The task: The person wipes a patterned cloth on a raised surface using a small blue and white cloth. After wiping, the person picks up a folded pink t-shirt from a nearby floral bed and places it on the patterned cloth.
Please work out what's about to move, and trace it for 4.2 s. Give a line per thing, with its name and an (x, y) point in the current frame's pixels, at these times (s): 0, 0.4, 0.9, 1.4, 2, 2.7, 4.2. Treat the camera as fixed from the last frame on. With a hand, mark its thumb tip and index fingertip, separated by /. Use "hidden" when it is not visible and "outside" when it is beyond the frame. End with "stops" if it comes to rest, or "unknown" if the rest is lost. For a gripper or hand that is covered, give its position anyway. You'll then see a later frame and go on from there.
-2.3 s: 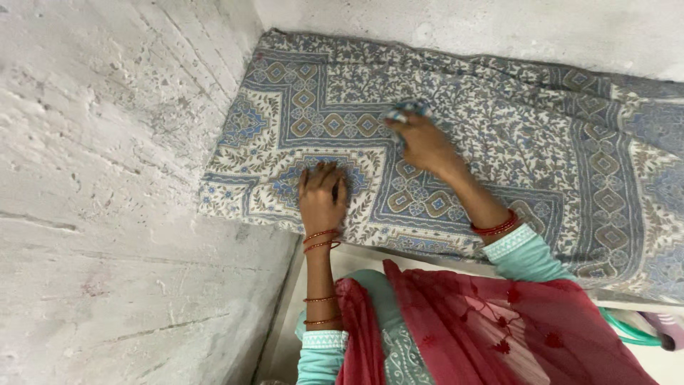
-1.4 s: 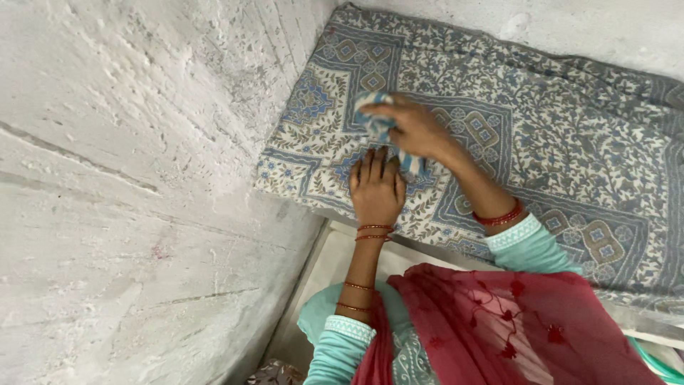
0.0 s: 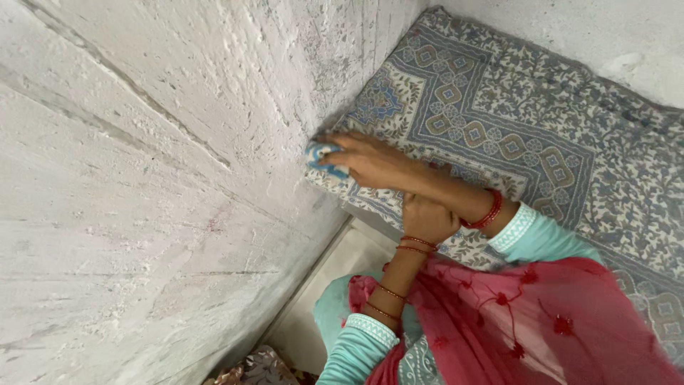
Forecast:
small blue and white striped cloth: (325, 159) (340, 226) (429, 172) (431, 190) (490, 241) (542, 266) outside
left hand: (457, 202)/(453, 178) (455, 202)/(456, 184) (454, 206)/(452, 192) (444, 216)/(428, 182) (461, 204)/(451, 184) (471, 208)/(464, 195) (677, 352)/(671, 325)
right hand: (347, 164)/(320, 164) (361, 225)/(347, 230) (458, 179)/(428, 175) (447, 218)/(428, 208) (501, 273)/(486, 251) (531, 294)/(515, 270) outside

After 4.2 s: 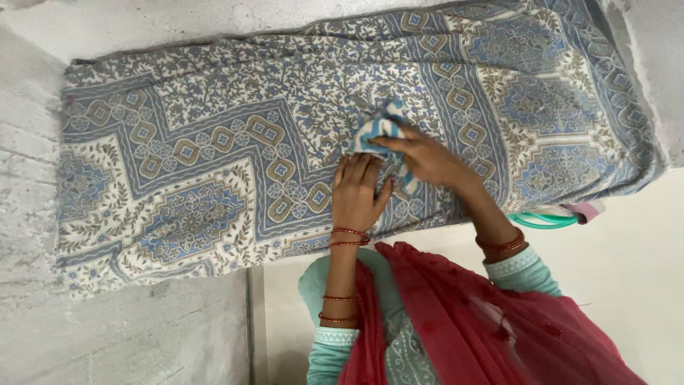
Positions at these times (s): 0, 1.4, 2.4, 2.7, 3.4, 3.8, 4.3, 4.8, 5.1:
small blue and white striped cloth: (383, 137) (493, 72) (484, 43) (573, 28) (591, 90) (635, 120) (545, 130) (577, 169) (636, 170)
left hand: (388, 180)/(377, 164) (427, 140)/(417, 116) (445, 122)/(436, 103) (446, 121)/(439, 102) (459, 127)/(454, 113) (482, 134)/(475, 130) (495, 146)/(486, 130) stops
right hand: (400, 156)/(364, 143) (496, 102)/(483, 73) (487, 70)/(478, 56) (557, 57)/(548, 30) (574, 125)/(570, 97) (627, 140)/(629, 121) (547, 161)/(531, 132) (572, 181)/(555, 152) (632, 194)/(626, 165)

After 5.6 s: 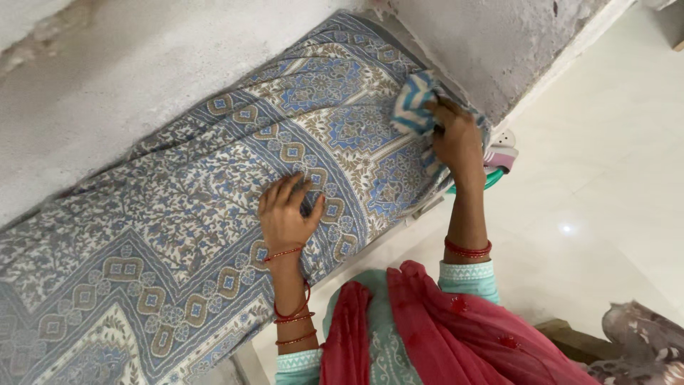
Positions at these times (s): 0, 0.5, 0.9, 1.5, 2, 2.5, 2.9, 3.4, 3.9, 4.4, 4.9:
small blue and white striped cloth: (421, 108) (321, 134) (272, 132) (308, 89) (334, 58) (436, 98) (377, 122) (301, 157) (234, 234) (194, 217) (110, 261)
left hand: (320, 195)/(309, 184) (317, 195)/(307, 187) (315, 193)/(306, 185) (309, 195)/(303, 187) (310, 195)/(304, 187) (311, 198)/(306, 190) (311, 198)/(305, 191) (304, 217)/(299, 202) (247, 266)/(239, 250) (156, 333)/(141, 321) outside/(76, 381)
right hand: (439, 126)/(423, 101) (319, 179)/(292, 173) (281, 166)/(253, 151) (307, 100)/(308, 91) (346, 80)/(332, 64) (446, 103)/(445, 91) (383, 133)/(369, 112) (312, 171)/(291, 154) (248, 239)/(221, 235) (208, 236)/(177, 229) (140, 272)/(110, 255)

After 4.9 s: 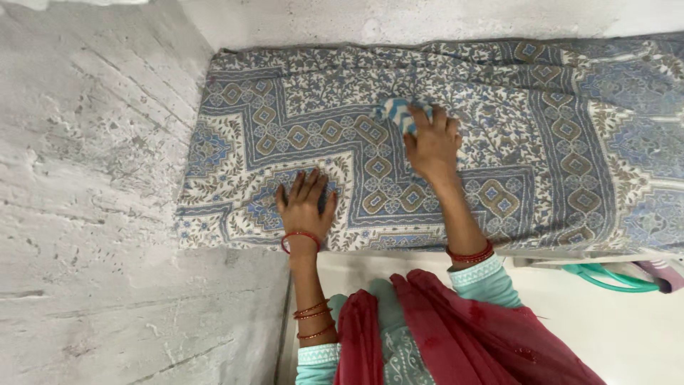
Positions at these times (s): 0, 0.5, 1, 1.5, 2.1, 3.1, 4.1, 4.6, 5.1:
small blue and white striped cloth: (404, 114) (315, 136) (260, 151) (208, 144) (162, 181) (256, 145) (371, 132) (365, 136) (349, 135)
left hand: (331, 193)/(323, 178) (313, 189)/(309, 174) (316, 188)/(305, 177) (305, 180)/(293, 169) (331, 187)/(312, 179) (311, 186)/(298, 173) (330, 156)/(302, 132) (336, 164)/(321, 146) (361, 193)/(328, 169)
right hand: (412, 139)/(410, 111) (331, 140)/(314, 125) (271, 165)/(247, 161) (253, 145)/(217, 153) (208, 191)/(169, 206) (299, 164)/(269, 166) (395, 171)/(372, 152) (398, 162)/(369, 150) (381, 163)/(352, 146)

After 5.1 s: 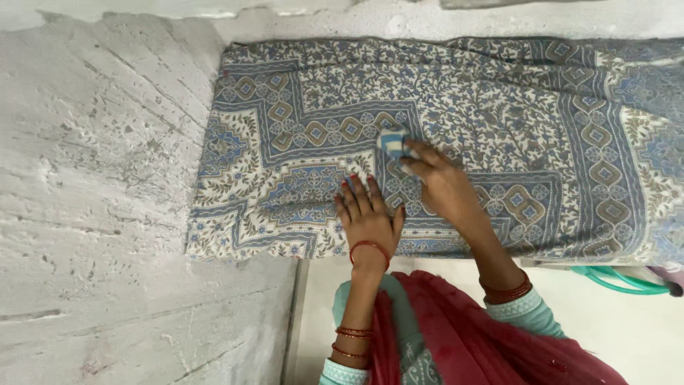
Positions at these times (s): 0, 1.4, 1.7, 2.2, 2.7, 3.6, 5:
small blue and white striped cloth: (393, 144) (483, 121) (521, 106) (550, 144) (616, 163) (664, 120) outside
left hand: (401, 205)/(367, 178) (495, 208)/(477, 185) (500, 207)/(487, 184) (503, 202)/(491, 180) (586, 209)/(577, 184) (587, 211)/(581, 185) (643, 217)/(632, 185)
right hand: (424, 175)/(397, 156) (472, 169)/(458, 156) (562, 129)/(540, 114) (549, 200)/(533, 183) (613, 186)/(618, 158) (666, 158)/(660, 131) outside

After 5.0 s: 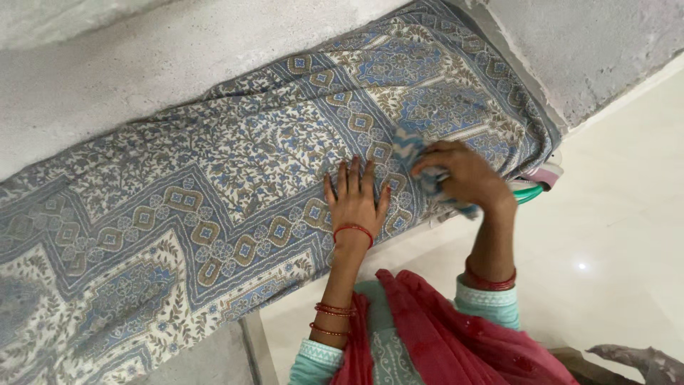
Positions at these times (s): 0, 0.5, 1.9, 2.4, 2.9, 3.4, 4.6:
small blue and white striped cloth: (421, 164) (381, 155) (484, 101) (457, 125) (348, 195) (265, 243) (115, 347)
left hand: (385, 187)/(368, 163) (387, 191)/(366, 176) (380, 195)/(362, 171) (383, 196)/(367, 172) (342, 246)/(334, 226) (305, 280)/(293, 253) outside
right hand: (440, 189)/(417, 172) (390, 180)/(361, 150) (486, 125)/(477, 96) (448, 148)/(433, 125) (367, 198)/(343, 181) (276, 241)/(246, 236) (132, 345)/(92, 346)

